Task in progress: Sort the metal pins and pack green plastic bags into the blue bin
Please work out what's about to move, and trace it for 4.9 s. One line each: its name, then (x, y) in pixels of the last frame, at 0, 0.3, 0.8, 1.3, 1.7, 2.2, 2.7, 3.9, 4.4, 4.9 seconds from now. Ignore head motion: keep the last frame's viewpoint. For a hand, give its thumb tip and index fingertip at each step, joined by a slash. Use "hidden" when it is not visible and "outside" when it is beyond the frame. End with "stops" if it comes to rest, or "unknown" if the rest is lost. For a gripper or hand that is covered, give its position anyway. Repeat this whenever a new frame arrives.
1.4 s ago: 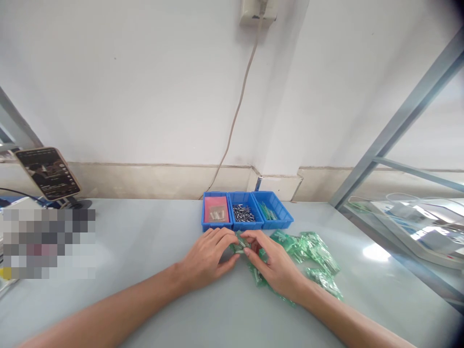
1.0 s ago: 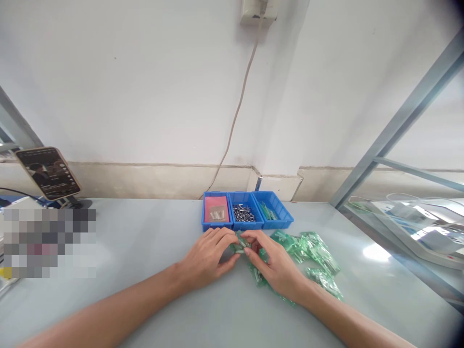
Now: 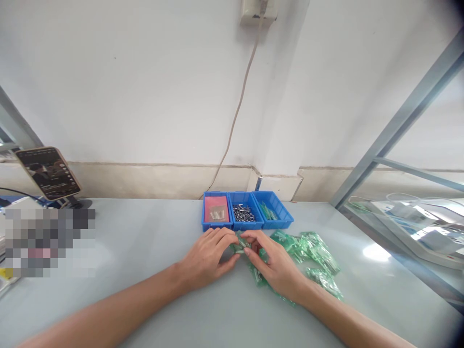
right hand: (248, 248)/(242, 239) (248, 248)/(242, 239) (248, 248)/(242, 239) (248, 248)/(242, 239) (248, 248)/(242, 239) (248, 248)/(242, 239) (247, 247)/(241, 239) (246, 252)/(242, 248) (246, 252)/(241, 250) (246, 251)/(241, 245)

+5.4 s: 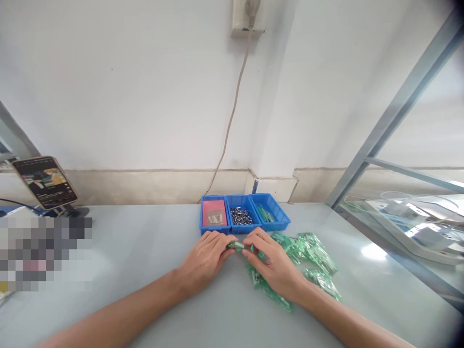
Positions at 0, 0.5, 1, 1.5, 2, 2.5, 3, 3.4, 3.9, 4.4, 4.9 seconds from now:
small green plastic bag of metal pins: (238, 246) (238, 247) (239, 249) (240, 248) (249, 230) (260, 207) (266, 207) (267, 207) (260, 209) stops
left hand: (233, 250)/(237, 245) (226, 251)/(242, 242) (232, 249)/(233, 250) (234, 252)/(230, 255) (231, 249)/(236, 235) (233, 253)/(235, 254) stops
right hand: (246, 248)/(243, 251) (247, 244)/(250, 256) (250, 246)/(243, 249) (245, 251)/(243, 248) (257, 232)/(255, 226) (259, 228)/(259, 211) (258, 229)/(263, 208) (257, 229)/(264, 206) (256, 232)/(258, 210) (256, 232)/(259, 210) (256, 231)/(262, 210)

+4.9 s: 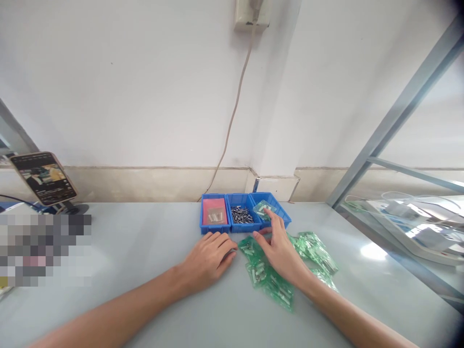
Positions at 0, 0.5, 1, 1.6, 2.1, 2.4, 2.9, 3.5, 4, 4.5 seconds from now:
small green plastic bag of metal pins: (264, 209) (264, 209) (264, 210) (269, 210) (265, 211) (265, 210) (264, 208) (264, 209) (279, 202) hidden
right hand: (257, 229)/(263, 209) (257, 229)/(263, 210) (257, 229)/(263, 210) (263, 224)/(271, 207) (261, 226)/(268, 208) (261, 226)/(266, 208) (261, 226)/(266, 206) (262, 224)/(267, 207) (270, 218)/(277, 200) (266, 222)/(272, 207)

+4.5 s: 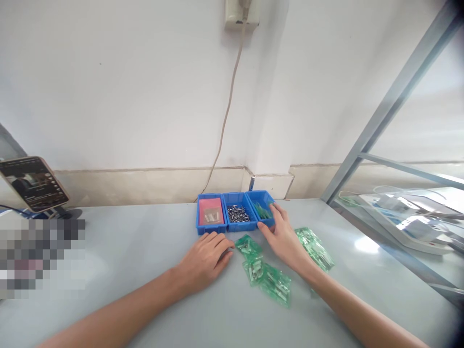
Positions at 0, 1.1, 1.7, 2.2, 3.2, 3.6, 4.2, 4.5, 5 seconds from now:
small green plastic bag of metal pins: (248, 247) (245, 245) (246, 239) (245, 234) (240, 237) (240, 238) (238, 237) (238, 243) (236, 240)
left hand: (230, 252)/(233, 251) (231, 252)/(233, 251) (233, 252)/(235, 249) (233, 252)/(235, 248) (233, 253)/(235, 248) (229, 250)/(235, 243) (226, 244)/(232, 241) (229, 249)/(235, 248) (222, 248)/(237, 243)
right hand: (261, 221)/(267, 205) (243, 246)/(243, 242) (248, 242)/(241, 240) (251, 234)/(243, 234) (248, 236)/(238, 233) (246, 236)/(238, 231) (243, 243)/(239, 236) (242, 245)/(240, 247) (251, 235)/(245, 241)

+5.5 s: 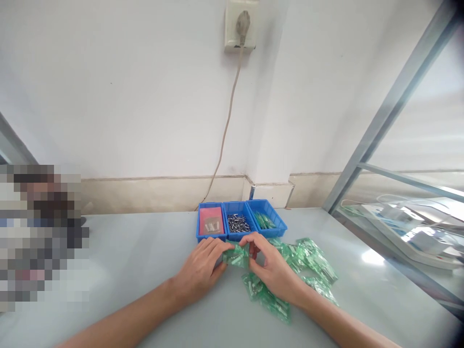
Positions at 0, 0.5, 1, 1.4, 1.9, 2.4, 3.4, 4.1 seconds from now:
left hand: (225, 259)/(234, 251) (230, 266)/(230, 266) (231, 267)/(239, 259) (225, 262)/(238, 252) (231, 264)/(224, 268) (228, 260)/(232, 252) (227, 256)/(221, 262) (229, 260)/(221, 265)
right hand: (251, 257)/(241, 248) (244, 247)/(247, 253) (252, 240)/(248, 248) (244, 250)/(252, 265) (242, 258)/(241, 258) (246, 251)/(245, 246) (244, 253)/(244, 259) (242, 259)/(240, 253)

